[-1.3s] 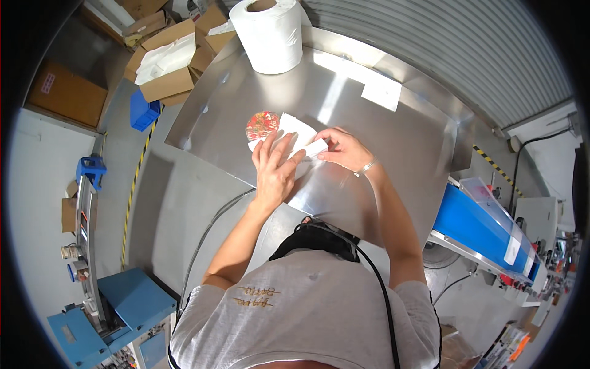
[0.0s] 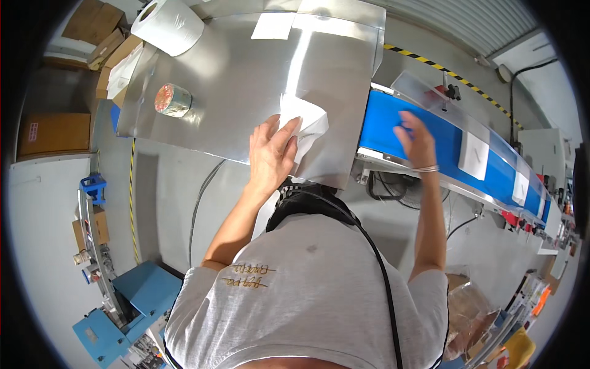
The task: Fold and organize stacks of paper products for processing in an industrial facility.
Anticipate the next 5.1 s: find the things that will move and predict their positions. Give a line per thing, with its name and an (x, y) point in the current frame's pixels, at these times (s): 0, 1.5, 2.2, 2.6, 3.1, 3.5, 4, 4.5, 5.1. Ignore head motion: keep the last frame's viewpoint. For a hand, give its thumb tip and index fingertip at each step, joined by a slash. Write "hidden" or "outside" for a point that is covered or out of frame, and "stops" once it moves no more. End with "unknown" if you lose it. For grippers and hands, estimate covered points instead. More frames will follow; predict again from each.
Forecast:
white folded napkin: (304, 125) (284, 113) (348, 125) (381, 161) (403, 157) (468, 157) (513, 185) (513, 185) hidden
white folded napkin: hidden (300, 114) (444, 144) (542, 211) (542, 211) (542, 211) (542, 211) (542, 211) hidden
left hand: (294, 141)/(297, 120) (285, 135)/(292, 121) (314, 130)/(329, 119) (377, 139)/(388, 128) (395, 131)/(400, 117) (366, 144)/(371, 133) (354, 156)/(357, 149) (312, 203)/(320, 201) (265, 287)/(272, 286)
right hand: (400, 130)/(407, 113) (313, 126)/(308, 104) (458, 134)/(474, 133) (424, 134)/(393, 122) (412, 141)/(407, 135) (479, 155)/(483, 157) (446, 210)/(457, 215) (296, 240)/(291, 243) (247, 262)/(248, 259)

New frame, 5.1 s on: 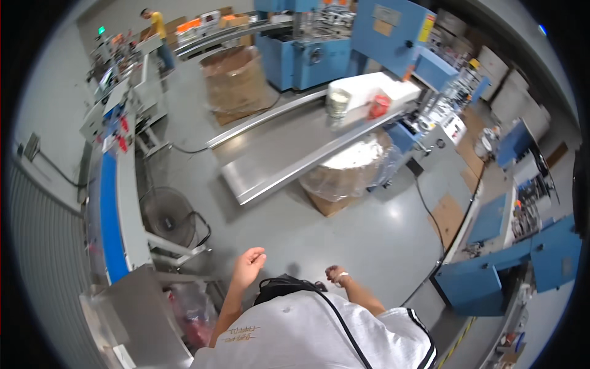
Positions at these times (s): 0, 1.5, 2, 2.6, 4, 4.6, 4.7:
silver can with whitish filling: (337, 102) (337, 102) (337, 102) (337, 102) (337, 102) (327, 111) (329, 110)
left hand: (265, 255)/(264, 250) (317, 146)/(314, 150) (307, 148)/(303, 151) (309, 150)/(306, 153) (328, 124)/(319, 108) (322, 118)/(317, 98) (323, 119)/(319, 97)
right hand: (326, 273)/(326, 274) (358, 129)/(356, 127) (371, 114)/(370, 105) (371, 116)/(372, 102) (328, 135)/(333, 140) stops

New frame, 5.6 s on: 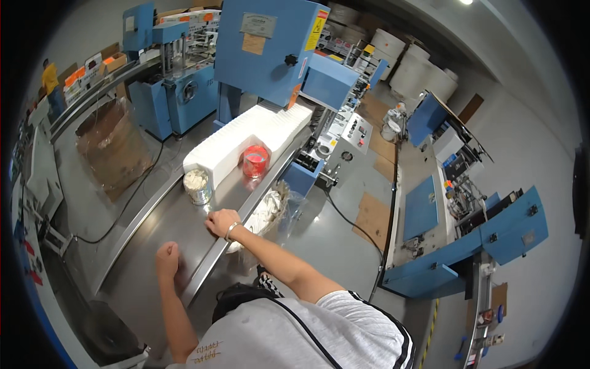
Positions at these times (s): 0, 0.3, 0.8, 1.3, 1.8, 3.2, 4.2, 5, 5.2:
left hand: (174, 246)/(174, 247) (178, 247)/(177, 247) (176, 247)/(177, 248) (176, 247)/(176, 247) (176, 247)/(178, 248) (173, 247)/(175, 247) (174, 245)/(177, 246) (164, 247)/(164, 249) (221, 203)/(218, 204)
right hand: (206, 223)/(212, 222) (207, 221)/(215, 222) (208, 220)/(214, 222) (207, 221)/(214, 221) (207, 220)/(214, 222) (207, 220)/(212, 221) (208, 220)/(213, 221) (247, 178)/(244, 174) (265, 166)/(262, 162)

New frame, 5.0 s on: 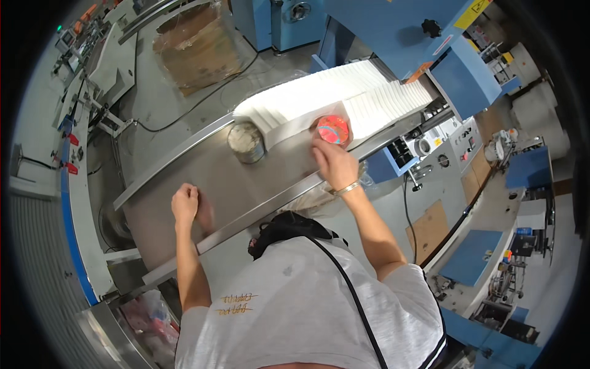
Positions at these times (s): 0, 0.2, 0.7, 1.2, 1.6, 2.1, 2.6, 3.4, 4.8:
silver can with whitish filling: (246, 141) (246, 141) (246, 141) (246, 141) (246, 141) (246, 141) (246, 141) (245, 143) (245, 188)
left hand: (196, 185)/(195, 185) (271, 168)/(269, 165) (333, 146)/(314, 128) (334, 143)/(317, 129) (340, 149)/(319, 122) (347, 153)/(327, 119) (344, 153)/(328, 119) (250, 118)/(250, 122) (251, 118)/(254, 122)
right hand: (315, 152)/(314, 145) (345, 144)/(344, 137) (360, 144)/(355, 135) (360, 148)/(355, 138) (359, 146)/(370, 133) (364, 141)/(372, 131) (370, 137)/(372, 131) (250, 159)/(247, 140) (251, 203)/(246, 181)

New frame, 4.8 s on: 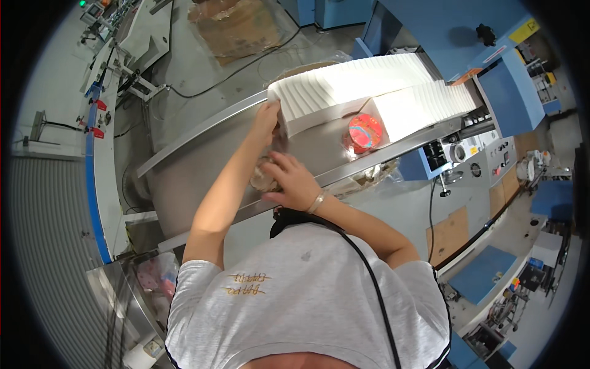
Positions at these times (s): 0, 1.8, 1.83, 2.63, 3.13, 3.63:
long stack of white napkins: (346, 88) (347, 90) (347, 90) (332, 92) (244, 137) (271, 128)
left hand: (281, 101)/(285, 104) (303, 104)/(280, 104) (303, 104)/(280, 103) (292, 101)/(273, 101) (195, 147)/(197, 138) (210, 141)/(206, 131)
right hand: (270, 190)/(268, 168) (412, 62)/(413, 63) (412, 63)/(413, 64) (379, 67)/(392, 71) (291, 106)/(316, 107) (268, 163)/(299, 140)

